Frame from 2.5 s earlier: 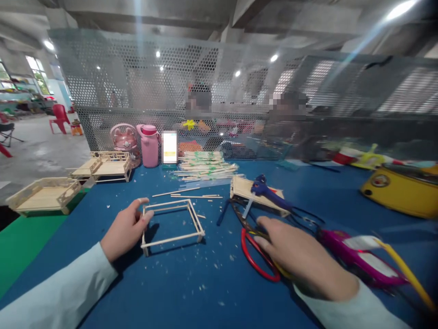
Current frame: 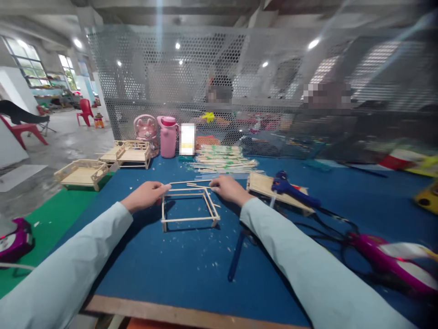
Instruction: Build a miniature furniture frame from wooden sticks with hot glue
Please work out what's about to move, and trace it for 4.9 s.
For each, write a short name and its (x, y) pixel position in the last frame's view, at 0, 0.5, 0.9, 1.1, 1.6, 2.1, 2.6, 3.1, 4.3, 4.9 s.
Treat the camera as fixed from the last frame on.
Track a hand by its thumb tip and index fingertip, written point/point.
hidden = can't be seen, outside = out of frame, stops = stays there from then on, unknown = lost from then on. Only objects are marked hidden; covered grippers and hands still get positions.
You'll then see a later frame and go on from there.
wooden stick frame: (190, 207) (190, 207) (188, 202) (187, 200) (186, 202) (188, 201) (188, 202) (188, 201) (191, 195) (191, 193)
thin wooden stick: (198, 186) (212, 170) (198, 263) (197, 239) (193, 225) (192, 218) (196, 227) (197, 242) (203, 220) (200, 211)
left hand: (171, 186)/(165, 197) (168, 179)/(171, 182) (165, 193)/(169, 189) (165, 190)/(168, 182) (154, 216)/(160, 213) (167, 220)/(165, 215) (160, 221)/(163, 216) (160, 189)/(169, 194) (162, 185)/(166, 182) (177, 217)/(175, 201)
right hand: (208, 186)/(208, 180) (228, 170)/(222, 170) (224, 263)/(216, 266) (219, 244)/(209, 246) (220, 233)/(214, 234) (222, 226)/(220, 229) (225, 227)/(222, 231) (229, 235)/(227, 241) (227, 218)/(226, 223) (222, 210)/(223, 214)

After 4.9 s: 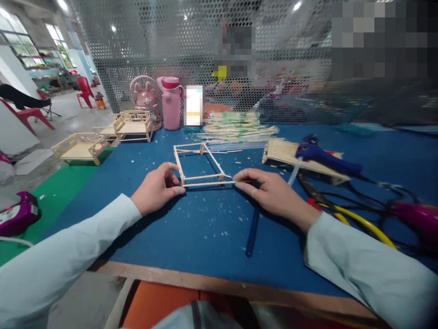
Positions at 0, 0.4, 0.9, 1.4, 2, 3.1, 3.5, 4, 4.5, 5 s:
thin wooden stick: (209, 184) (210, 185) (208, 184) (206, 184) (206, 183) (205, 182) (202, 181) (240, 210) (241, 213) (260, 200)
blue-handled cutting pliers: (254, 228) (254, 228) (254, 228) (254, 228) (254, 228) (254, 228) (254, 228) (254, 228) (254, 228) (266, 204)
left hand: (184, 190)/(180, 174) (184, 189)/(181, 189) (184, 187)/(182, 189) (184, 189)/(184, 188) (185, 187)/(184, 189) (184, 187)/(184, 191) (182, 184)/(181, 187) (241, 213)/(238, 212) (232, 215)/(228, 231) (239, 213)/(241, 225)
right hand: (235, 181)/(235, 186) (237, 182)/(237, 186) (231, 182)/(227, 185) (228, 182)/(222, 183) (227, 181)/(221, 181) (224, 179)/(221, 181) (224, 181)/(222, 184) (259, 212)/(243, 212) (259, 215)/(246, 204) (297, 213)/(294, 218)

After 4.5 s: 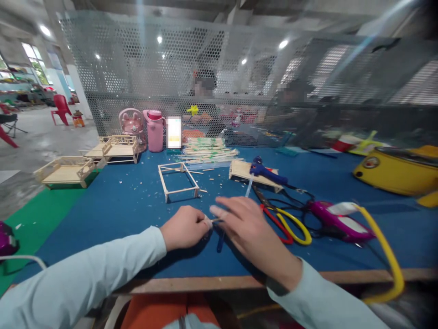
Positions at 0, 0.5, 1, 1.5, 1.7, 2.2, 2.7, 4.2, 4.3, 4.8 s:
thin wooden stick: (215, 220) (227, 209) (267, 209) (228, 192) (235, 195) (232, 203) (226, 197) (216, 212) (233, 241) (215, 215)
blue-handled cutting pliers: (220, 240) (232, 212) (252, 194) (248, 218) (242, 224) (242, 230) (235, 224) (216, 198) (214, 201) (209, 201)
left hand: (208, 223)/(207, 237) (213, 220)/(216, 230) (244, 219)/(234, 236) (218, 206)/(222, 218) (221, 210)/(225, 226) (225, 222)/(231, 231) (221, 208)/(221, 229) (215, 214)/(218, 220) (228, 231)/(230, 242) (214, 217)/(216, 224)
right hand: (227, 220)/(218, 213) (254, 217)/(253, 221) (256, 238)/(225, 195) (273, 256)/(243, 209) (264, 258)/(230, 210) (258, 255)/(225, 215) (248, 243)/(226, 215) (216, 202)/(213, 189) (223, 197)/(214, 197) (214, 216)/(215, 212)

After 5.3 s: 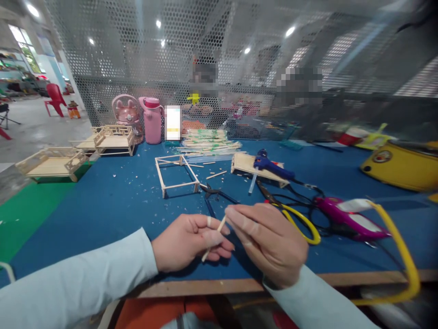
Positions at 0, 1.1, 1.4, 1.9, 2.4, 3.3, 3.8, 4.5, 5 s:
thin wooden stick: (214, 239) (206, 203) (207, 204) (212, 208) (213, 212) (213, 213) (205, 220) stops
red and yellow scissors: (282, 209) (256, 227) (251, 231) (256, 233) (259, 233) (256, 233) (225, 217) (222, 224) (232, 221)
left hand: (231, 231)/(227, 234) (217, 209)/(213, 208) (218, 212)/(218, 211) (219, 215)/(225, 211) (222, 218)/(227, 213) (219, 219)/(226, 215) (221, 209)/(214, 211) (224, 217)/(218, 219) (223, 216)/(218, 211)

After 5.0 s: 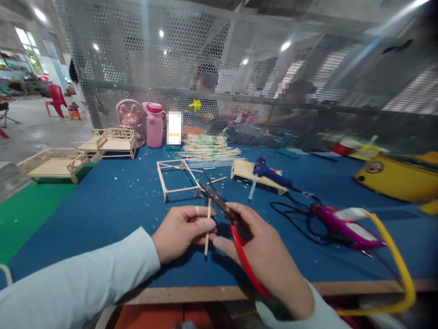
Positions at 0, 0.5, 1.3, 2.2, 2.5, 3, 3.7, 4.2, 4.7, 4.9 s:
wooden stick frame: (178, 179) (178, 179) (178, 179) (180, 178) (182, 178) (181, 178) (180, 178) (185, 176) stops
thin wooden stick: (207, 227) (222, 234) (189, 193) (180, 197) (182, 198) (183, 199) (183, 199) (198, 211) (200, 198) (197, 196)
red and yellow scissors: (234, 227) (303, 251) (272, 212) stops
left hand: (226, 222)/(220, 216) (214, 234)/(231, 234) (188, 195)/(192, 190) (154, 200)/(166, 191) (169, 204)/(170, 193) (169, 203)/(166, 196) (172, 202)/(177, 181) (178, 193)/(186, 186) (172, 194)/(176, 179) (170, 193)/(174, 179)
right hand: (220, 231)/(225, 207) (290, 237)/(295, 240) (198, 193)/(189, 193) (192, 197)/(193, 202) (194, 197)/(194, 201) (195, 196)/(196, 202) (194, 198)/(195, 203) (206, 205)/(205, 209) (207, 195)/(203, 193) (205, 194)/(202, 193)

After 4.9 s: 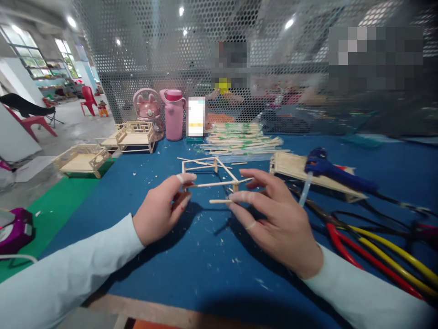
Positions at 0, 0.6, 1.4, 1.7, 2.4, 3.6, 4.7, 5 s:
wooden stick frame: (209, 175) (210, 176) (210, 176) (208, 176) (208, 175) (188, 167) (185, 173) (185, 173)
thin wooden stick: (223, 201) (220, 191) (211, 194) (211, 194) (213, 190) (232, 186) (252, 237) (249, 229)
left hand: (188, 196)/(193, 179) (191, 191)/(191, 185) (200, 197)/(197, 190) (201, 197)/(195, 192) (200, 194)/(194, 191) (186, 191)/(182, 188) (255, 247)/(243, 242) (253, 230)/(251, 248)
right hand: (234, 200)/(230, 199) (233, 193)/(229, 195) (228, 192)/(225, 193) (226, 193)/(223, 192) (230, 190)/(239, 192) (256, 185)/(253, 190) (260, 246)/(249, 254) (347, 237)/(345, 227)

